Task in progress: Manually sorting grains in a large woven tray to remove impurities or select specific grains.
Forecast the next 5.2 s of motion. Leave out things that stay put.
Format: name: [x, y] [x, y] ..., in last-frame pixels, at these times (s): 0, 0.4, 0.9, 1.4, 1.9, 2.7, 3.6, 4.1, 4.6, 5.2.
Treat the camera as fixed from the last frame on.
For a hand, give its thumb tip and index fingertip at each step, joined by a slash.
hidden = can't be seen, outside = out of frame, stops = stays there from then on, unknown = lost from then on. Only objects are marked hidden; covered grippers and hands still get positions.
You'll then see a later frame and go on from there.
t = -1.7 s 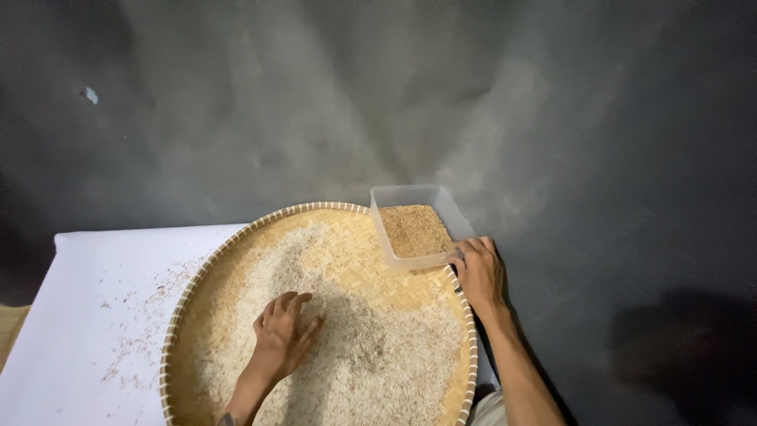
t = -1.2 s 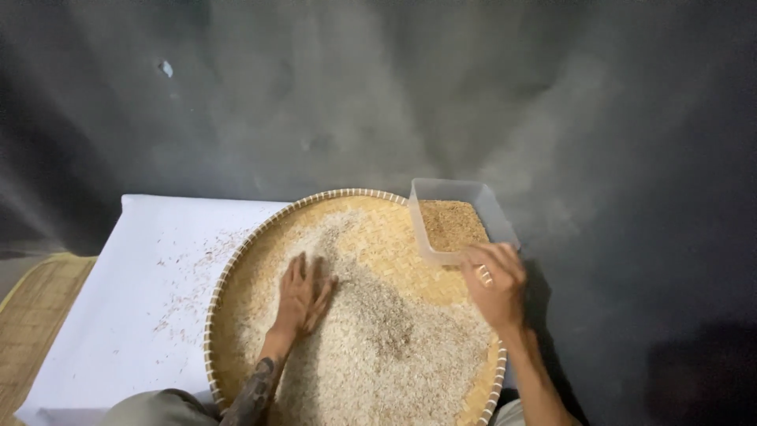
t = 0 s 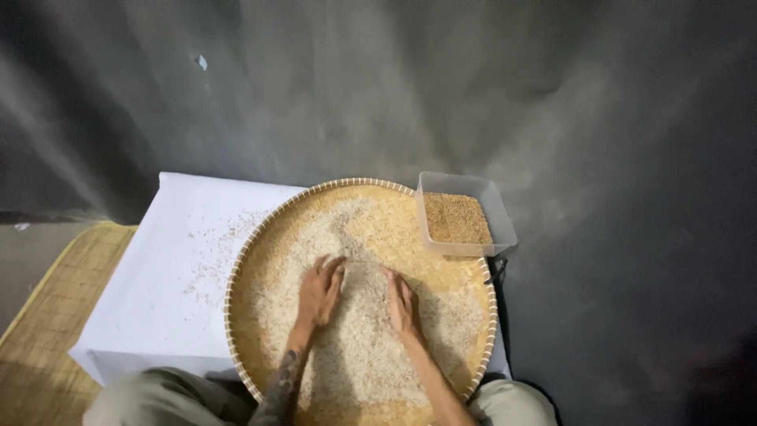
pile of white rice grains: [358, 308] [356, 295] [359, 274] [361, 258] [363, 252] [337, 285] stops
left hand: [340, 268]/[345, 258] [336, 264]/[353, 259] [334, 249]/[343, 245] [345, 238]/[368, 225] [359, 237]/[377, 219] [358, 258]/[365, 244] [396, 272]/[395, 274] [376, 268]/[374, 269] [340, 284]/[340, 278] [348, 284]/[348, 281]
right hand: [390, 270]/[379, 267] [382, 268]/[376, 268] [400, 264]/[388, 260] [390, 243]/[388, 238] [392, 239]/[382, 230] [362, 260]/[365, 256] [430, 283]/[423, 285] [407, 283]/[407, 286] [401, 276]/[401, 267] [410, 278]/[408, 275]

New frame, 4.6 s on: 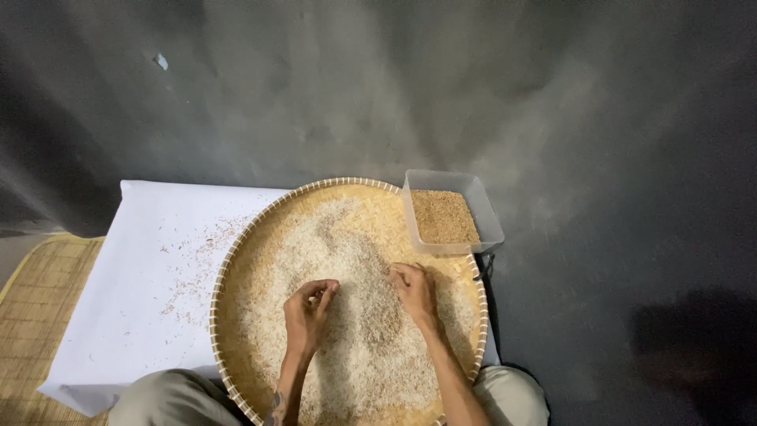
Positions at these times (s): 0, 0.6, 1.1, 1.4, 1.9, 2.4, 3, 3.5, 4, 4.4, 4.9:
left hand: [336, 288]/[335, 283] [344, 288]/[344, 285] [383, 293]/[386, 290] [392, 295]/[392, 285] [382, 285]/[383, 289] [346, 284]/[345, 283] [387, 309]/[390, 307] [374, 289]/[371, 284] [383, 272]/[384, 275] [369, 280]/[370, 282] [387, 279]/[385, 277]
right hand: [395, 273]/[394, 265] [404, 276]/[402, 272] [408, 287]/[399, 285] [411, 283]/[409, 275] [421, 290]/[416, 282] [424, 280]/[419, 278] [415, 303]/[411, 296] [415, 285]/[414, 285] [419, 288]/[415, 284] [428, 276]/[422, 280] [407, 286]/[406, 284]

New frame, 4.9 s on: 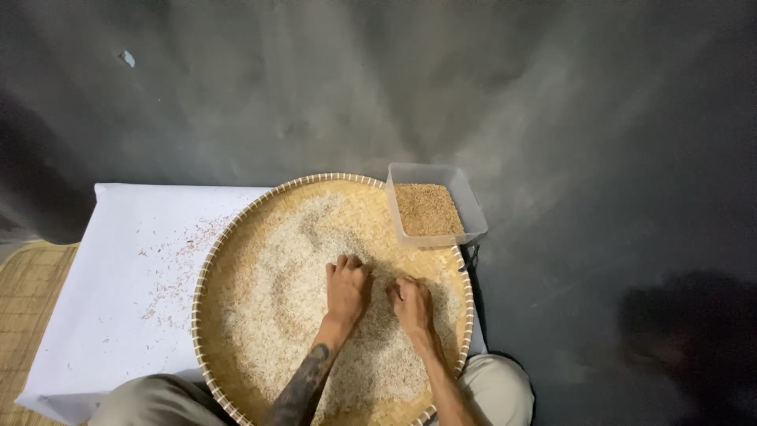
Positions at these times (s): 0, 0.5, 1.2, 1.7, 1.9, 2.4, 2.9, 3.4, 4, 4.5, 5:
pile of white rice grains: [324, 301] [324, 301] [324, 301] [324, 301] [324, 301] [330, 303] [334, 310] [335, 292] [340, 253] [341, 257] [328, 305]
left hand: [374, 277]/[372, 276] [367, 264]/[365, 267] [375, 272]/[374, 272] [392, 285]/[397, 279] [387, 298]/[386, 274] [412, 316]/[411, 285] [333, 279]/[327, 261] [308, 269]/[324, 259] [312, 235]/[338, 215] [320, 233]/[341, 211] [327, 251]/[337, 231]
right hand: [394, 283]/[394, 281] [404, 281]/[400, 280] [402, 269]/[400, 266] [404, 272]/[391, 273] [415, 256]/[407, 253] [434, 250]/[424, 250] [363, 257]/[355, 247] [359, 263]/[352, 258] [381, 221]/[358, 212] [371, 226]/[350, 213] [339, 256]/[331, 247]

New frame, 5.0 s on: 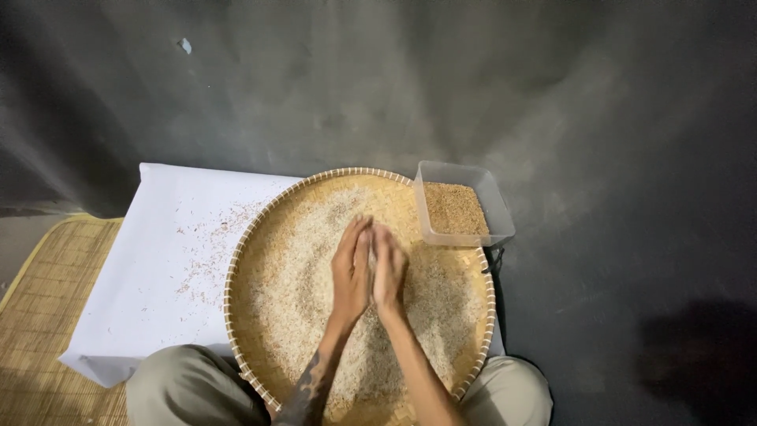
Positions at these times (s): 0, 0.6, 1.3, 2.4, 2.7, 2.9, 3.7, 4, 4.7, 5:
left hand: [361, 235]/[371, 217] [361, 263]/[360, 258] [375, 249]/[376, 249] [398, 254]/[396, 257] [389, 257]/[387, 255] [403, 273]/[400, 273] [404, 290]/[402, 293] [399, 282]/[396, 278] [406, 280]/[407, 281] [401, 287]/[400, 292]
right hand: [371, 242]/[362, 233] [404, 264]/[403, 260] [410, 270]/[406, 266] [432, 267]/[430, 267] [421, 277]/[417, 278] [432, 272]/[432, 271] [434, 282]/[431, 280] [427, 276]/[426, 285] [427, 284]/[425, 278] [431, 280]/[429, 277]

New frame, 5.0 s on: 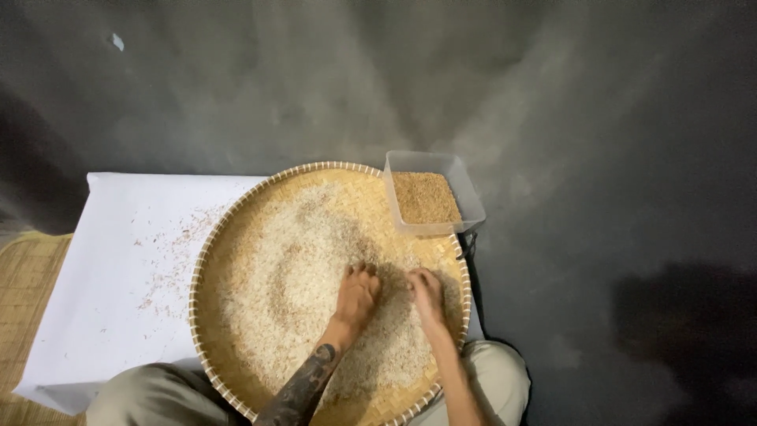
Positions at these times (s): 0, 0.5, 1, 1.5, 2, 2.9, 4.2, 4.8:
left hand: [376, 285]/[376, 290] [362, 271]/[362, 268] [383, 286]/[386, 265] [364, 270]/[364, 260] [369, 256]/[366, 255] [353, 271]/[354, 271] [331, 256]/[329, 252] [381, 276]/[376, 279]
right hand: [406, 275]/[405, 273] [399, 275]/[395, 273] [407, 260]/[398, 259] [442, 237]/[439, 232] [394, 265]/[393, 260] [396, 259]/[388, 260] [384, 254]/[379, 253] [392, 266]/[394, 272]

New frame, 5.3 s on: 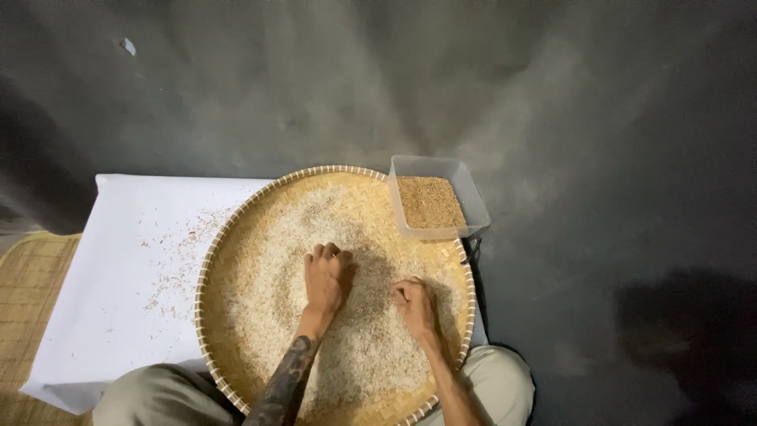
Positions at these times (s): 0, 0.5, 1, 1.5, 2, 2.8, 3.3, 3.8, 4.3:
left hand: [353, 265]/[351, 265] [378, 301]/[378, 300] [388, 280]/[388, 277] [388, 292]/[386, 296] [363, 276]/[362, 276] [378, 290]/[373, 296] [314, 288]/[309, 276] [314, 299]/[308, 282] [410, 337]/[406, 302]
right hand: [392, 295]/[388, 293] [400, 282]/[393, 281] [409, 271]/[405, 272] [410, 286]/[408, 288] [404, 290]/[401, 288] [404, 296]/[407, 294] [393, 277]/[390, 269] [397, 265]/[396, 263] [436, 193]/[427, 189]

